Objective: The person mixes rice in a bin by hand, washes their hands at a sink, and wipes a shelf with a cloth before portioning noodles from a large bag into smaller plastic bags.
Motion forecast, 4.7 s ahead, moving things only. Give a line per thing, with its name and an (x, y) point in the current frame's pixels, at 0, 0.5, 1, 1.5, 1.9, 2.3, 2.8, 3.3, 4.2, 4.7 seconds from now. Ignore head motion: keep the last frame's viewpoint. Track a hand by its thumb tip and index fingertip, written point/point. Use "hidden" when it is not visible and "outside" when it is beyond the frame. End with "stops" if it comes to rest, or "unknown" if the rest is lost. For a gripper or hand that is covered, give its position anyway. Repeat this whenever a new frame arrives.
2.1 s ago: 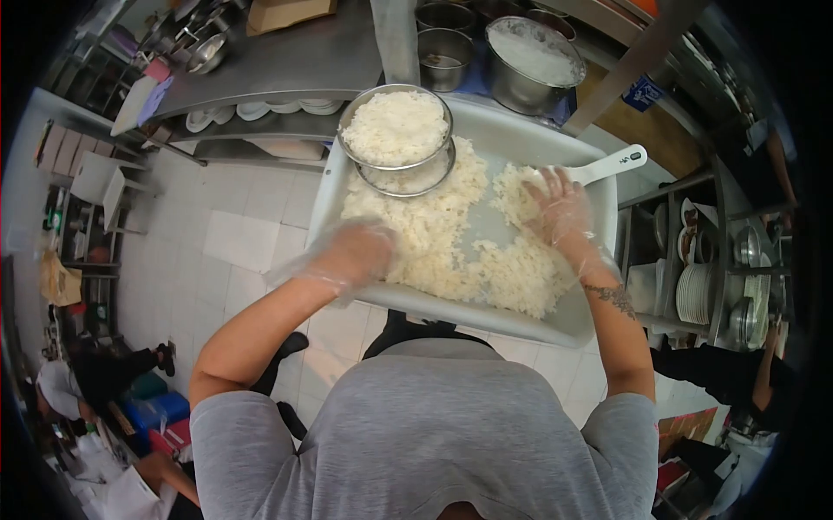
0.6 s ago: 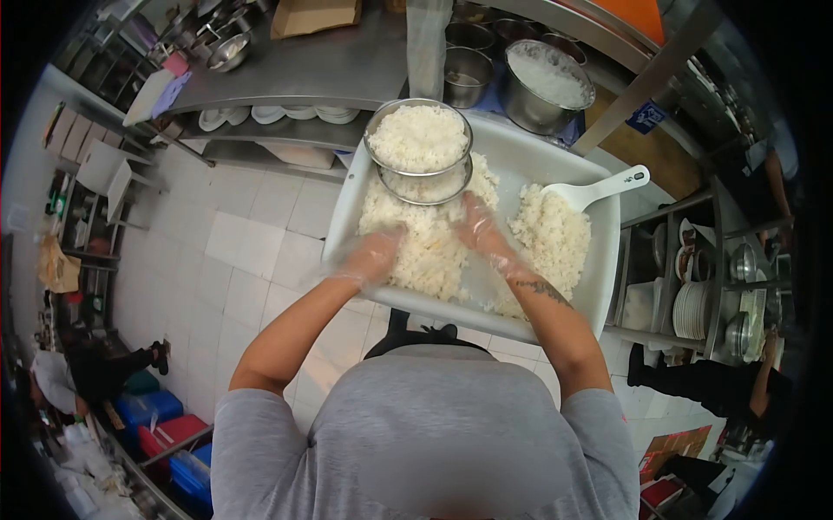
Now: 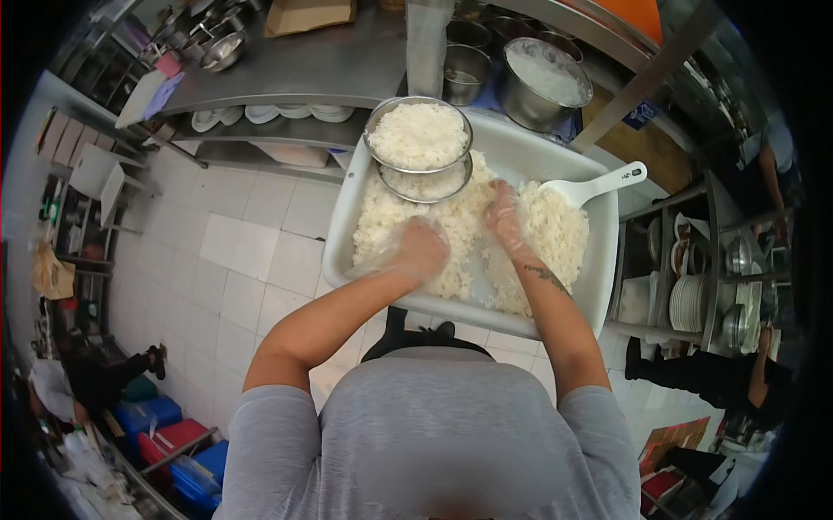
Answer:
cooked white rice: (458, 247) (457, 242) (470, 230) (474, 243) (454, 263) (445, 236) (437, 241) (431, 253) (444, 281) (444, 281)
left hand: (432, 247)/(430, 238) (421, 245)/(424, 234) (382, 236)/(386, 215) (450, 241)/(452, 226) (466, 249)/(471, 247) (379, 273)/(397, 235) (390, 257)/(395, 248) (391, 258)/(391, 241) (432, 282)/(442, 256) (490, 277)/(477, 218)
right hand: (495, 203)/(495, 182) (464, 193)/(471, 179) (403, 236)/(402, 208) (500, 241)/(500, 225) (532, 267)/(529, 253) (451, 271)/(460, 237) (466, 256)/(454, 242) (437, 256)/(428, 231) (458, 202)/(457, 200) (487, 204)/(483, 196)

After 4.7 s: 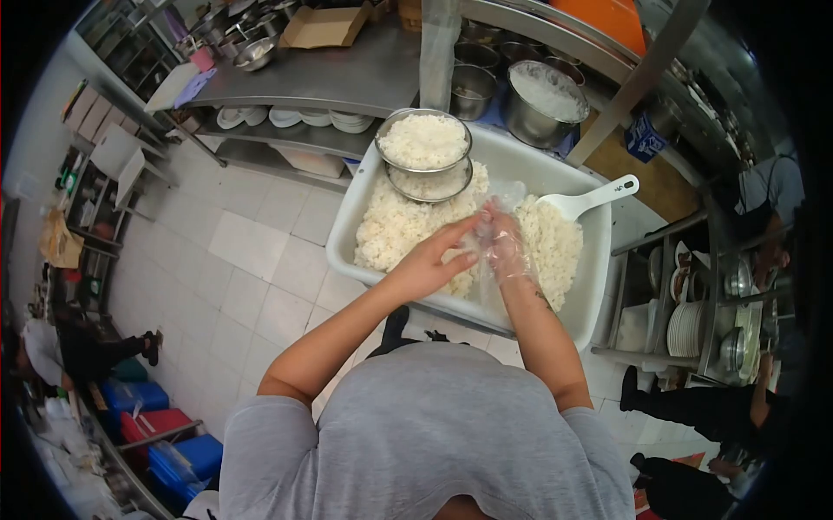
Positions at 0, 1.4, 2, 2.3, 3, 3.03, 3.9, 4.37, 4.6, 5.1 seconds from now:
left hand: (477, 261)/(468, 208) (361, 263)/(365, 258) (148, 269)/(167, 247) (172, 268)/(165, 242) (94, 284)/(101, 282) (92, 286)/(100, 285) (140, 305)/(144, 307) (118, 234)/(122, 231) (115, 190)/(117, 187) (132, 136)/(136, 133)
right hand: (482, 206)/(480, 200) (364, 249)/(345, 233) (365, 207)/(361, 198) (357, 219)/(360, 209) (111, 292)/(113, 292) (109, 294)/(110, 294) (123, 166)/(124, 167) (123, 125)/(123, 128) (132, 97)/(133, 99) (155, 67)/(156, 68)

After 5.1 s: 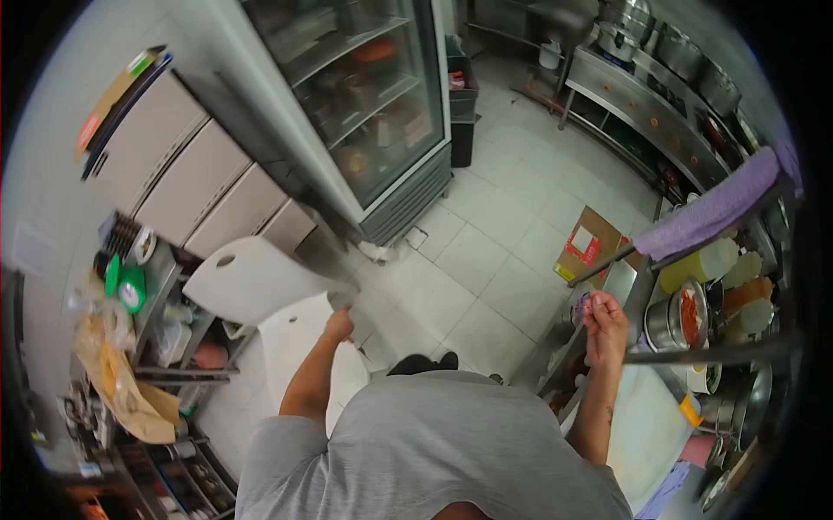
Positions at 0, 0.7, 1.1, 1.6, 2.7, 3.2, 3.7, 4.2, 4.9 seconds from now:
left hand: (344, 325)/(349, 307) (459, 133)/(466, 128) (520, 68)/(520, 68) (486, 16)/(488, 13) outside outside outside outside outside
right hand: (596, 298)/(591, 295) (597, 110)/(594, 110) (579, 65)/(572, 68) (489, 12)/(484, 15) outside outside outside outside outside

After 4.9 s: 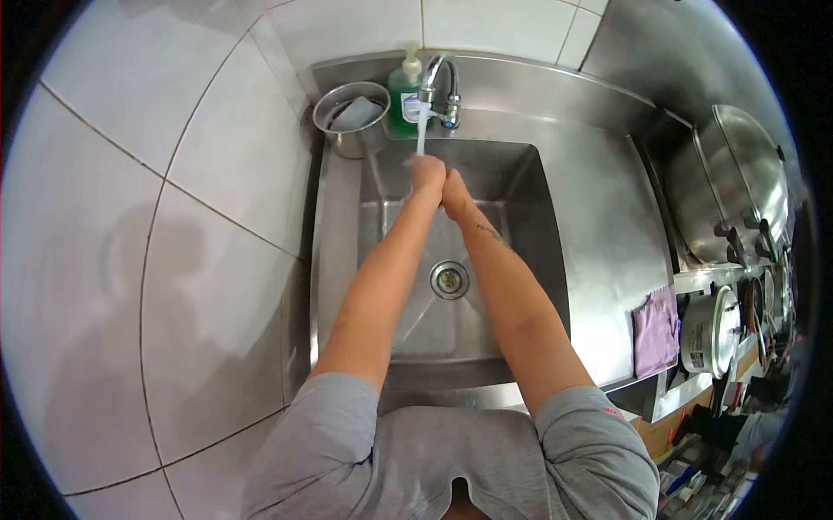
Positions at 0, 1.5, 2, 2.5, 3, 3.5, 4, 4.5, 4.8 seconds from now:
left hand: (431, 160)/(429, 157) (642, 443)/(646, 433) (651, 473)/(651, 469) unknown
right hand: (422, 179)/(423, 176) outside outside outside unknown

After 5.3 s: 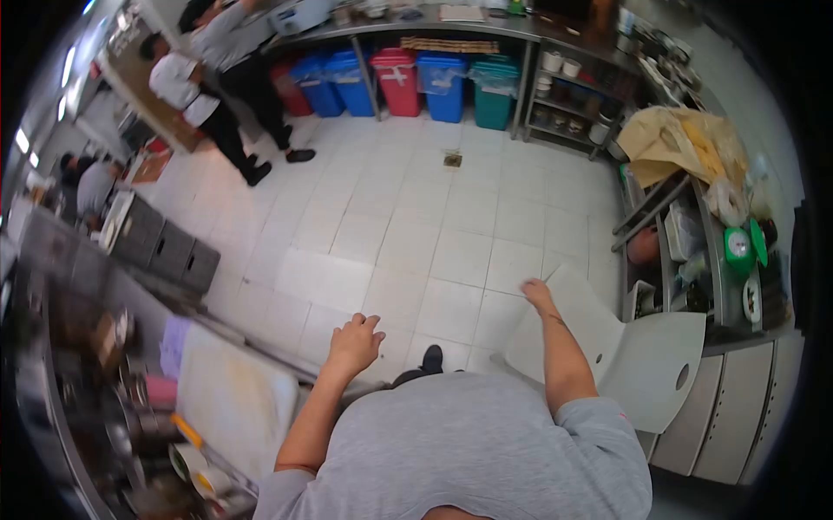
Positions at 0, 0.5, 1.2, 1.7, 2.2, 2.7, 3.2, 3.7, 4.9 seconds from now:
left hand: (381, 335)/(374, 322) (475, 191)/(479, 197) (488, 186)/(478, 186) (589, 132)/(583, 129) (721, 142)/(720, 143) (765, 155)/(765, 152) unknown
right hand: (520, 286)/(521, 283) (544, 379)/(541, 383) (595, 213)/(595, 211) (646, 191)/(648, 192) (713, 189)/(715, 187) (729, 202)/(731, 200) (748, 183)/(754, 184) (751, 171)/(756, 173) (751, 160)/(752, 164)

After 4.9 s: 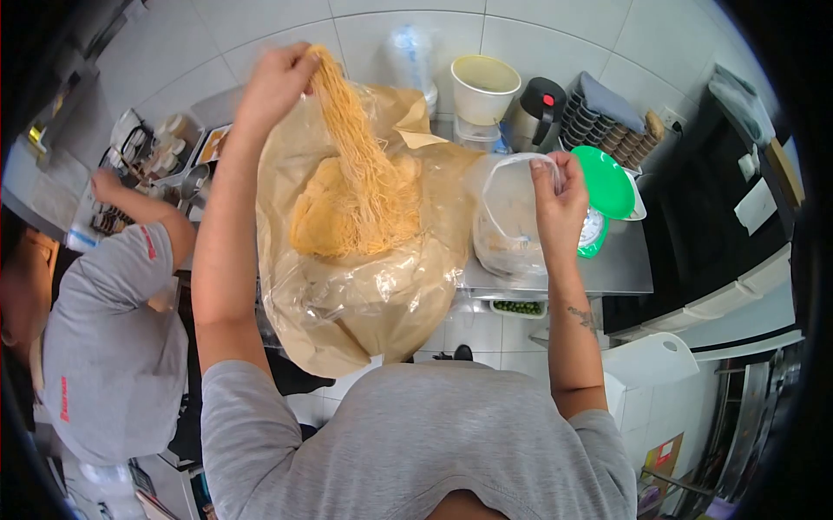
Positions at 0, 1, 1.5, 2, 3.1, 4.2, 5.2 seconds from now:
small clear plastic bag: (512, 208) (397, 204) (402, 210) (404, 198) (404, 186) (453, 167) (604, 175)
handful of yellow noodles: (358, 149) (383, 211) (399, 223) (401, 217) (396, 200) (451, 188) (605, 181)
left hand: (319, 61)/(320, 61) (373, 201)/(385, 179) (381, 192)/(389, 178) (401, 218)/(387, 193) (398, 183)/(397, 148) (449, 115)/(452, 97) (407, 234)/(409, 224)
right hand: (537, 162)/(545, 163) (394, 166)/(394, 165) (388, 182)/(392, 162) (408, 165)/(409, 158) (423, 134)/(418, 136) (475, 85)/(464, 94) (619, 162)/(628, 148)

